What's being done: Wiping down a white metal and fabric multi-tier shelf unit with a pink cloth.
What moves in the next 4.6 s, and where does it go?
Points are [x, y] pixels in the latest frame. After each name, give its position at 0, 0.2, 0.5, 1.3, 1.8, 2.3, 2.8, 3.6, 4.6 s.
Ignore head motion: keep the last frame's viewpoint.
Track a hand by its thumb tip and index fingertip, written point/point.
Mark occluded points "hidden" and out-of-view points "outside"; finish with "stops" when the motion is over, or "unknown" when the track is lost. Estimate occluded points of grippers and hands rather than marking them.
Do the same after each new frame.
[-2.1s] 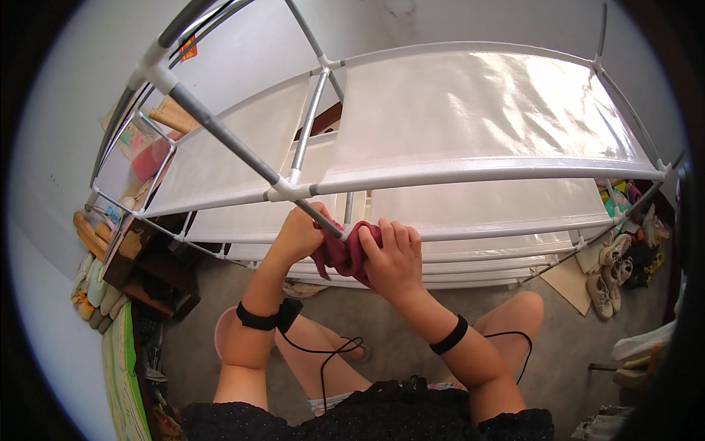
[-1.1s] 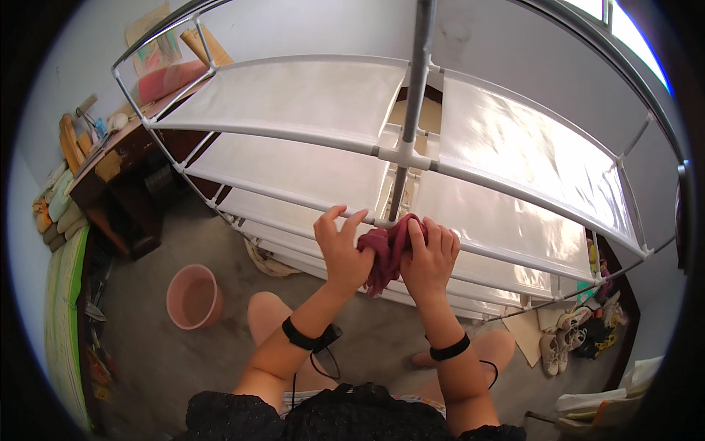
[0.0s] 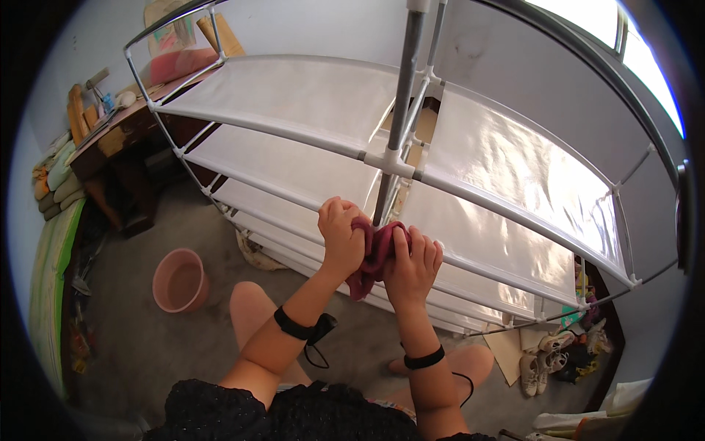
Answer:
dark pink cloth: [377, 254] [373, 256] [369, 270] [365, 266] [370, 282] [375, 273] [350, 257] [361, 268] [359, 275]
left hand: [356, 229]/[363, 220] [349, 240]/[366, 220] [354, 247]/[371, 215] [352, 243]/[371, 218] [345, 271]/[358, 252] [357, 266]/[370, 254] [336, 229]/[332, 225] [371, 255]/[374, 253] [364, 252]/[366, 247]
right hand: [395, 252]/[400, 229] [396, 255]/[400, 231] [392, 241]/[395, 230] [385, 258]/[389, 248] [394, 280]/[395, 270] [386, 266]/[386, 256] [382, 268]/[385, 262] [379, 270]/[383, 263] [373, 269]/[380, 260]

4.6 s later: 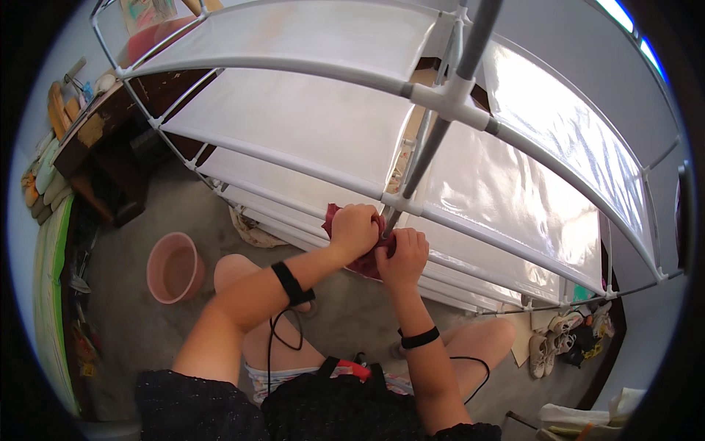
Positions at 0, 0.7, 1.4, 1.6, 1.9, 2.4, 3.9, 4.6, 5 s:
dark pink cloth: [368, 254] [376, 237] [373, 246] [376, 247] [371, 250] [363, 241] [364, 246] [366, 253] [377, 248]
left hand: [373, 225]/[375, 220] [378, 246]/[384, 226] [385, 233]/[391, 222] [384, 233]/[387, 221] [365, 233]/[367, 216] [362, 238]/[367, 222] [359, 236]/[365, 227] [359, 236]/[364, 227] [375, 243]/[382, 233]
right hand: [385, 247]/[393, 237] [391, 249]/[401, 241] [400, 241]/[403, 232] [401, 239]/[402, 229] [406, 244]/[407, 235] [383, 258]/[385, 244] [396, 250]/[401, 243] [405, 248]/[409, 236] [397, 247]/[401, 235]

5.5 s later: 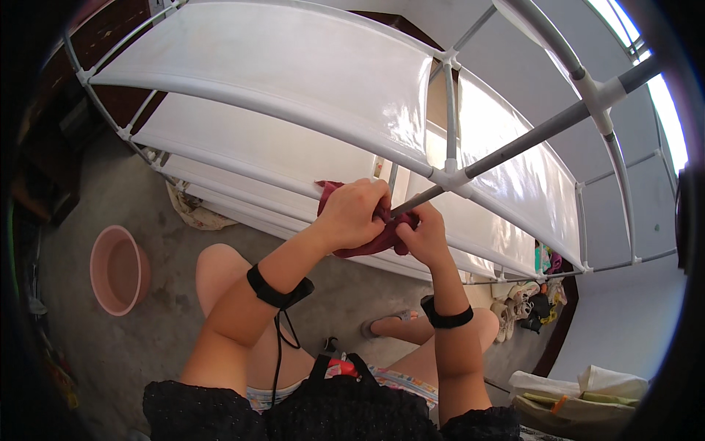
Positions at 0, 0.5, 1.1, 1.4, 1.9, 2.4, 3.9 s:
dark pink cloth: [374, 233] [378, 229] [376, 232] [372, 232] [372, 234] [366, 227] [344, 264]
left hand: [374, 216]/[381, 204] [373, 222]/[378, 207] [376, 215]/[380, 202] [371, 217]/[372, 201] [371, 218]/[373, 202] [353, 217]/[357, 202] [325, 233]/[323, 222]
right hand: [401, 223]/[401, 215] [392, 230]/[392, 218] [392, 221]/[397, 215] [398, 224]/[397, 214] [386, 223]/[389, 216] [384, 232]/[399, 213] [377, 257]/[381, 247]

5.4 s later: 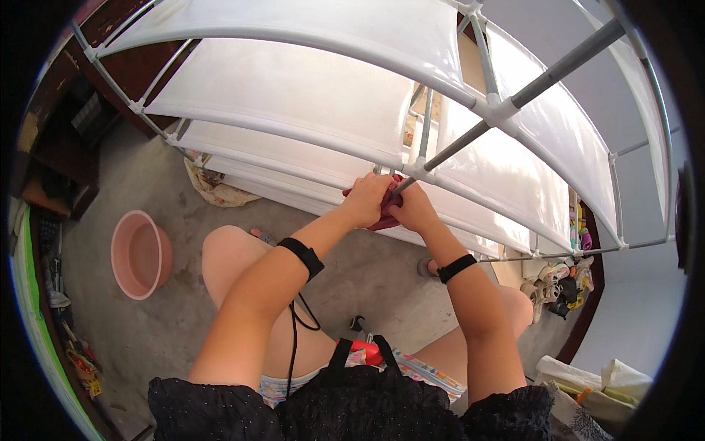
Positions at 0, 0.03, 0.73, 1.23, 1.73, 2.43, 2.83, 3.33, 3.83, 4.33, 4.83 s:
dark pink cloth: [388, 208] [386, 208] [388, 205] [382, 223] [385, 210] [393, 207] [390, 208] [387, 210] [374, 215] [378, 212] [383, 210]
left hand: [381, 202]/[394, 188] [379, 202]/[394, 188] [379, 199]/[389, 184] [366, 203]/[372, 191] [377, 199]/[388, 185] [384, 203]/[391, 192] [381, 209]/[385, 194] [378, 201]/[389, 189] [361, 198]/[368, 185] [367, 201]/[373, 193] [376, 202]/[381, 195]
right hand: [394, 207]/[388, 190] [394, 208]/[389, 191] [395, 207]/[392, 188] [399, 225]/[406, 212] [397, 211]/[396, 196] [398, 211]/[394, 198] [396, 213]/[394, 198] [395, 213]/[394, 196] [386, 229]/[390, 215] [385, 218]/[391, 209] [401, 216]/[403, 203]

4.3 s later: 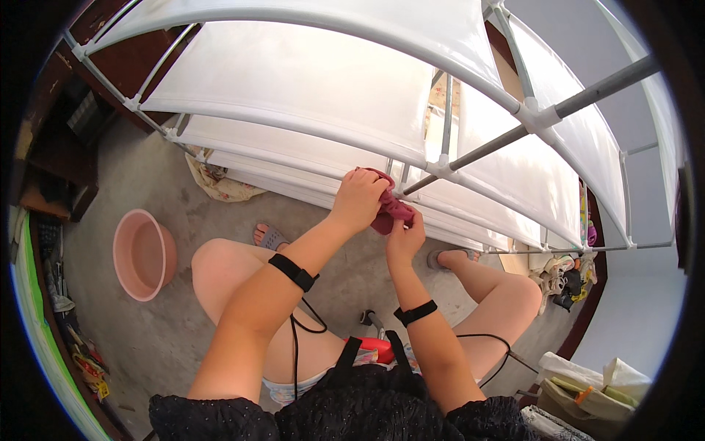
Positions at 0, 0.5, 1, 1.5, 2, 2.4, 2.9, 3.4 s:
dark pink cloth: [389, 207] [395, 205] [394, 207] [368, 244] [405, 217] [397, 214] [396, 208] [391, 209]
left hand: [378, 196]/[384, 187] [387, 197]/[392, 190] [388, 198]/[393, 189] [358, 210]/[357, 201] [382, 213]/[373, 202] [383, 205]/[379, 206] [380, 192]/[380, 189] [376, 189]/[380, 188]
right hand: [396, 213]/[402, 204] [412, 211]/[414, 198] [408, 208]/[411, 198] [392, 248]/[402, 241] [432, 204]/[435, 202] [423, 195]/[426, 195] [417, 194]/[421, 195] [411, 192]/[418, 195]

